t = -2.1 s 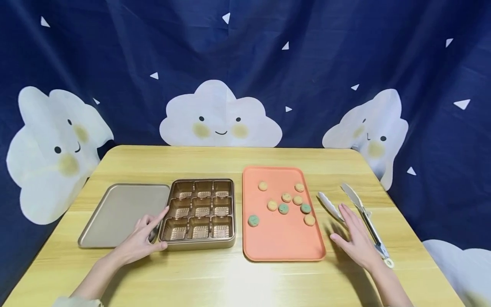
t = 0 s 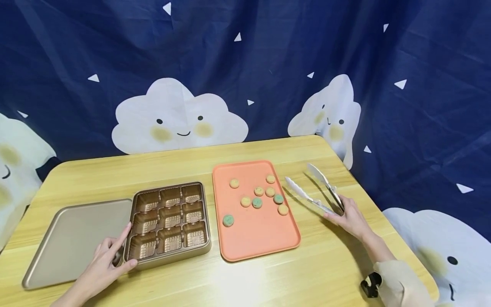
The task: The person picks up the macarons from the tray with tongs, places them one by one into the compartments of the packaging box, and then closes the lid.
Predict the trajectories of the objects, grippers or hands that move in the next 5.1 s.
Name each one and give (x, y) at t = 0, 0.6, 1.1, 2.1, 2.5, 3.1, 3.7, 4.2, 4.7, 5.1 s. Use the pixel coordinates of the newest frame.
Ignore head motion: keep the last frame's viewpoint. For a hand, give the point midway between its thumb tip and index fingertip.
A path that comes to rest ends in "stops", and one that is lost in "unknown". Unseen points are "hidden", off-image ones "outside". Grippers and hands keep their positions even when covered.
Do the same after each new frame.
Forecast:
metal tongs: (321, 196) (311, 188) (302, 187) (286, 209) (276, 218) (263, 223) (261, 224) (261, 224) (261, 224) (255, 219)
green macaron: (228, 220) (228, 220) (228, 220) (228, 220) (228, 220) (228, 220) (228, 220) (228, 219) (230, 219) (225, 210)
right hand: (331, 206) (316, 198) (310, 197) (299, 216) (290, 223) (279, 224) (276, 226) (275, 226) (276, 225) (276, 219)

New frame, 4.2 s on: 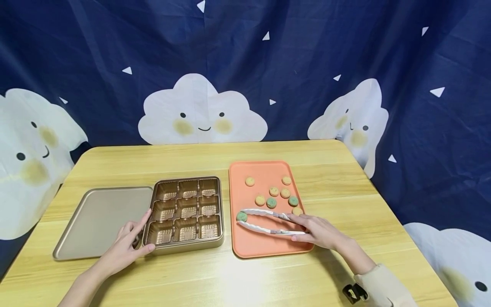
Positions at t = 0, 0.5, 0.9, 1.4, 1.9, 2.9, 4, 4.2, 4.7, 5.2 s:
metal tongs: (276, 223) (277, 223) (273, 216) (253, 222) (247, 223) (264, 219) (287, 212) (290, 212) stops
green macaron: (242, 217) (243, 216) (239, 207) (215, 220) (210, 222) (213, 227) stops
right hand: (288, 228) (289, 227) (289, 221) (268, 227) (262, 227) (277, 225) (302, 219) (303, 218) stops

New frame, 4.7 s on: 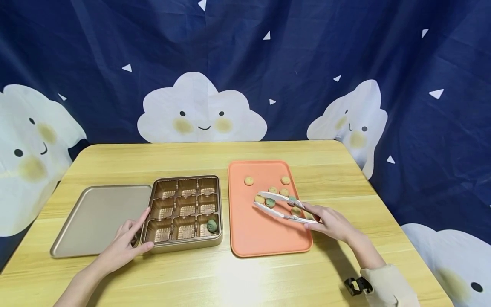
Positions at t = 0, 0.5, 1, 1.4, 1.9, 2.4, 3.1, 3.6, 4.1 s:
metal tongs: (288, 209) (288, 208) (287, 207) (280, 208) (264, 206) (246, 209) (222, 225) (229, 215) (265, 199)
yellow macaron: (259, 200) (260, 199) (258, 199) (250, 200) (231, 200) (212, 205) (187, 226) (187, 233) (187, 233)
right hand: (302, 216) (302, 214) (301, 214) (294, 214) (277, 211) (259, 213) (238, 227) (244, 219) (276, 204)

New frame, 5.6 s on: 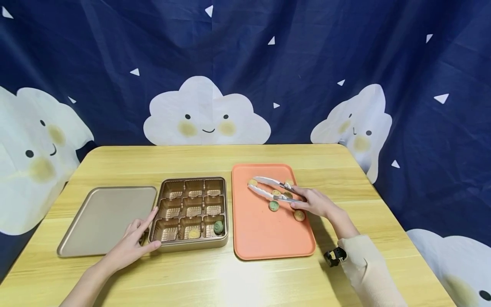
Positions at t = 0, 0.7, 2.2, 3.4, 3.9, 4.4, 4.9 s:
metal tongs: (278, 191) (279, 194) (207, 224) (272, 215) (295, 214) (301, 217) (301, 217)
yellow macaron: (253, 182) (252, 185) (170, 226) (169, 232) stops
right hand: (289, 196) (292, 200) (224, 225) (285, 220) (310, 222) (316, 225) (316, 225)

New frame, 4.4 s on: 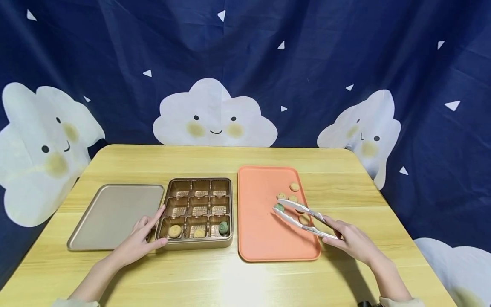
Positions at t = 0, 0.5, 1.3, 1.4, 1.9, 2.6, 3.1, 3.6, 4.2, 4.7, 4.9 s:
metal tongs: (306, 220) (306, 220) (293, 214) (288, 212) (267, 209) (284, 216) (283, 219) (285, 217) (296, 225) (296, 224) (294, 219)
green macaron: (278, 208) (279, 207) (261, 200) (256, 199) (255, 205) (253, 214) (254, 213) (260, 212) (266, 217) (268, 216) (265, 210)
right hand: (321, 229) (321, 229) (306, 220) (302, 218) (279, 214) (297, 221) (297, 225) (298, 223) (309, 230) (310, 230) (307, 225)

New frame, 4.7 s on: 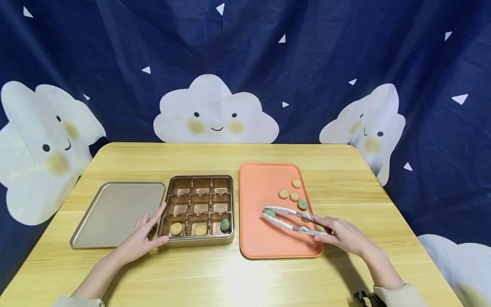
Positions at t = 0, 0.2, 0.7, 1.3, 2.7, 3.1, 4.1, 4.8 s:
metal tongs: (298, 222) (295, 217) (260, 202) (259, 203) (306, 210) (313, 209) stops
green macaron: (269, 213) (266, 207) (230, 198) (222, 208) stops
right hand: (312, 228) (309, 223) (274, 207) (272, 208) (320, 218) (328, 216) (324, 214) (327, 220)

